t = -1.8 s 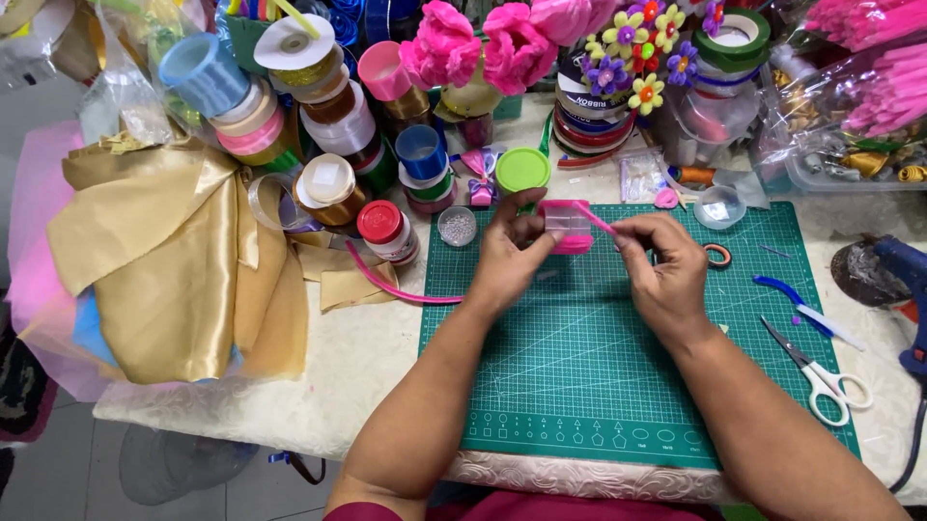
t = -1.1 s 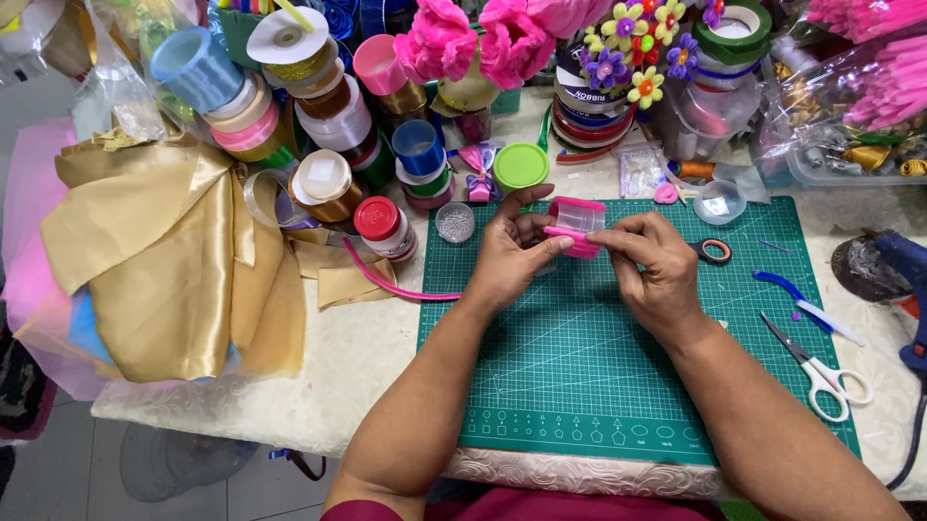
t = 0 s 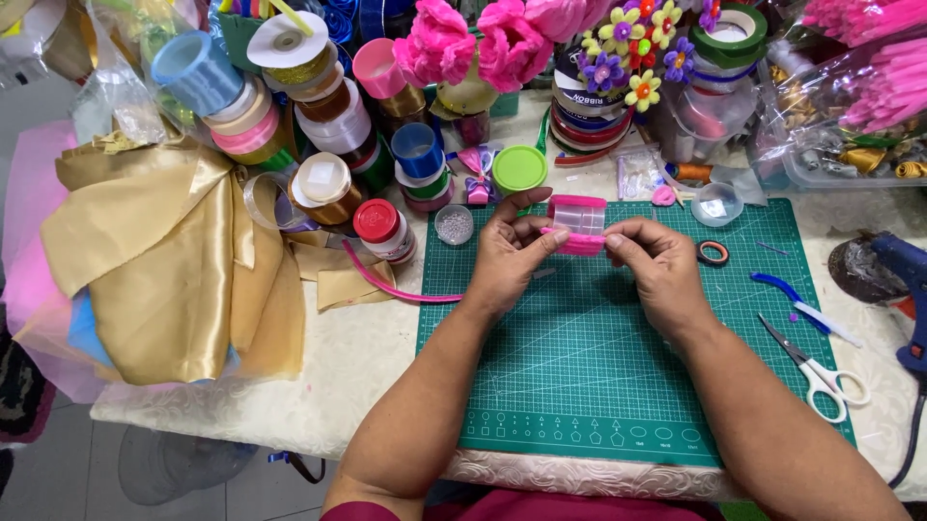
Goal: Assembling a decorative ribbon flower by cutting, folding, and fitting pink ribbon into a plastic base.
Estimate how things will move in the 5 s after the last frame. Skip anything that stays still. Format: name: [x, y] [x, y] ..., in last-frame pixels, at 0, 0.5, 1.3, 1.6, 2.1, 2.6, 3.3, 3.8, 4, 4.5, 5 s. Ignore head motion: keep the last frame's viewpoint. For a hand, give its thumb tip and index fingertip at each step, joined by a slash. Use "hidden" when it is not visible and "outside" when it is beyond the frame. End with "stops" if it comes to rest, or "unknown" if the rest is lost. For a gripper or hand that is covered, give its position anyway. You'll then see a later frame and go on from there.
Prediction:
clear plastic cup covered in pink strips: [578, 224] [588, 221] [592, 220] [594, 220] [605, 219] [598, 224] [592, 223] [583, 221] [560, 240] [586, 260] [597, 272]
left hand: [567, 234]/[547, 188] [575, 235]/[550, 191] [587, 241]/[559, 197] [585, 241]/[557, 196] [572, 231]/[551, 195] [573, 234]/[558, 225] [575, 235]/[577, 236] [611, 268]/[530, 183] [609, 260]/[561, 201] [619, 284]/[579, 206] [614, 285]/[596, 247]
right hand: [611, 238]/[601, 237] [615, 229]/[624, 224] [616, 235]/[607, 233] [608, 241]/[605, 240] [618, 239]/[617, 242] [611, 243]/[610, 247] [603, 240]/[602, 241] [611, 238]/[606, 236] [582, 247]/[579, 242] [568, 291]/[599, 231] [559, 294]/[587, 238]

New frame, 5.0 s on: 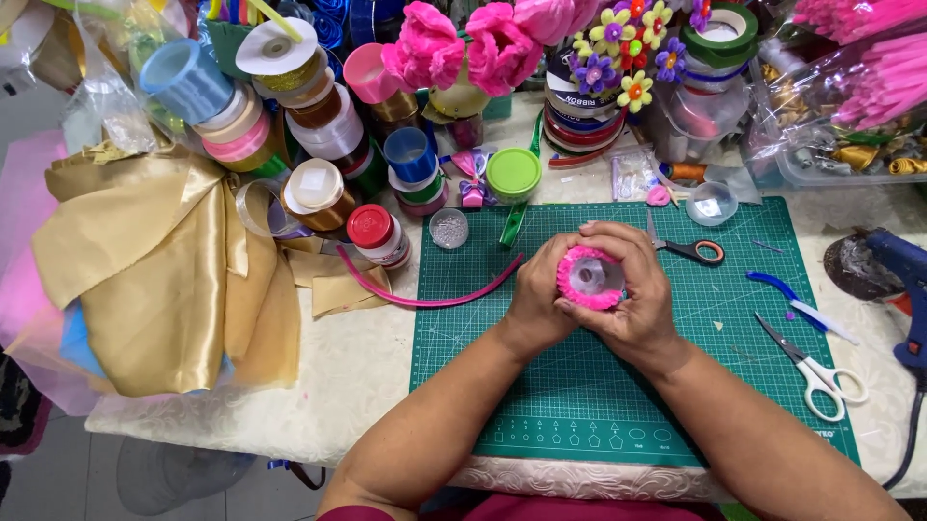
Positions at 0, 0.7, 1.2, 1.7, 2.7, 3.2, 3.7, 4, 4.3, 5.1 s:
clear plastic cup covered in pink strips: [591, 276] [617, 244] [614, 245] [596, 253] [575, 243] stops
long pink pipe cleaner: [424, 304] [424, 304] [424, 304] [424, 304] [422, 282] [460, 291] [538, 211] [476, 277] [516, 300] [598, 317]
left hand: [610, 287]/[591, 250] [590, 249]/[584, 223] [590, 245]/[584, 227] [594, 260]/[580, 229] [519, 243]/[516, 238] [585, 257]/[584, 255] [615, 299]/[588, 249] [403, 186]/[406, 183] [444, 190]/[473, 199] [585, 255]/[596, 273]
right hand: [554, 298]/[582, 240] [657, 211]/[605, 221] [658, 209]/[592, 220] [634, 235]/[580, 227] [609, 231]/[607, 208] [605, 246]/[601, 236] [687, 200]/[680, 198] [608, 251]/[604, 245] [619, 233]/[609, 230] [603, 249]/[593, 230]

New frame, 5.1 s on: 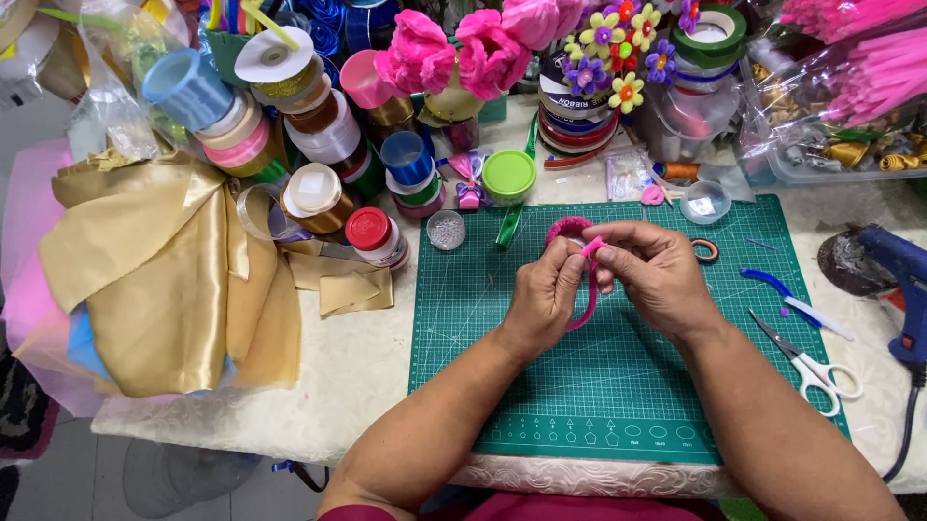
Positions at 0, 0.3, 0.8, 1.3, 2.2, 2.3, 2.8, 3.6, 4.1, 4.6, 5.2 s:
long pink pipe cleaner: [587, 314] [587, 317] [586, 319] [573, 196] [491, 293] [482, 289] [475, 275] [472, 220] [502, 228] [509, 229] [530, 244]
black scissors with orange-lined handles: [700, 249] [700, 249] [700, 249] [700, 249] [700, 249] [700, 249] [654, 261] [666, 210] [529, 304] [534, 292] [549, 287]
left hand: [578, 254]/[589, 272] [582, 256]/[592, 273] [586, 256]/[595, 269] [514, 220]/[594, 234] [455, 194]/[500, 228] [442, 194]/[484, 223] [427, 194]/[475, 223] [457, 208]/[497, 236] [482, 222]/[530, 254] [495, 223]/[533, 260] [528, 233]/[551, 276]
right hand: [597, 248]/[587, 230] [599, 248]/[591, 234] [601, 248]/[597, 243] [581, 286]/[576, 284] [513, 322]/[513, 316] [565, 273]/[574, 244] [662, 277]/[701, 277] [663, 234]/[678, 234] [535, 347]/[530, 330] [549, 318]/[533, 324] [563, 312]/[547, 319]

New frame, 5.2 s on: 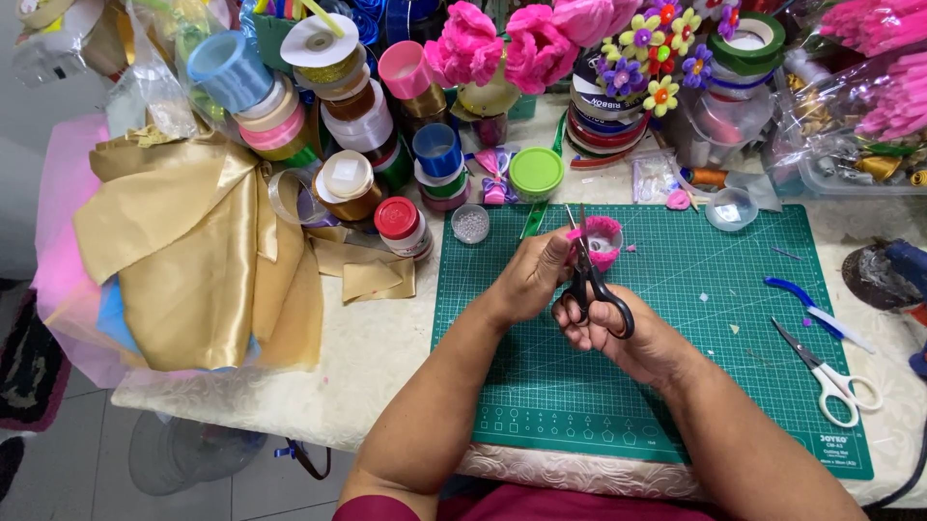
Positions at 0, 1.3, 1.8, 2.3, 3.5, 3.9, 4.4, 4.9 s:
long pink pipe cleaner: [574, 234] [573, 231] [528, 251] [530, 248] [540, 261] [587, 290] [591, 293] [615, 252]
cut length of pink pipe cleaner: hidden hidden [532, 277] [537, 274] [528, 278] [560, 224] stops
black scissors with orange-lined handles: [588, 278] [648, 244] [671, 253] [691, 247] stops
left hand: [564, 226]/[582, 271] [559, 221]/[565, 273] [509, 189]/[530, 199] [503, 191]/[522, 191] [549, 211]/[544, 192] [603, 257]/[613, 233] [604, 262]/[616, 244] [618, 285]/[616, 226]
right hand: [592, 307]/[572, 314] [635, 264]/[635, 289] [671, 286]/[715, 234] [605, 277]/[603, 268] [571, 300]/[570, 298] [620, 256]/[627, 231] [613, 257]/[618, 239] [653, 239]/[654, 235]

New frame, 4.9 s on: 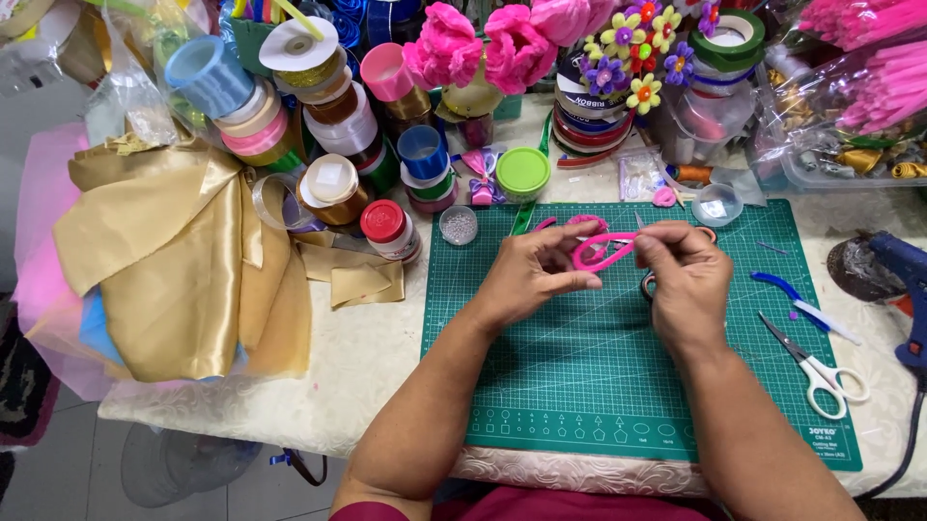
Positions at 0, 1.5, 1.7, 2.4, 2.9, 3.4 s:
long pink pipe cleaner: [601, 250] [608, 244] [608, 244] [548, 214] [532, 210] [533, 209]
cut length of pink pipe cleaner: [546, 223] [546, 223] [546, 224] [526, 272] [515, 301] [513, 299]
black scissors with orange-lined handles: [650, 256] [650, 256] [650, 256] [650, 256] [649, 259] [672, 233]
left hand: [604, 283]/[601, 225] [594, 256]/[589, 239] [593, 255]/[590, 241] [551, 214]/[558, 210] [542, 215]/[540, 200] [543, 217]/[538, 202]
right hand: [638, 236]/[639, 232] [647, 232]/[652, 234] [646, 231]/[650, 233] [638, 240]/[651, 228] [660, 284]/[684, 263] [673, 247]/[693, 250]

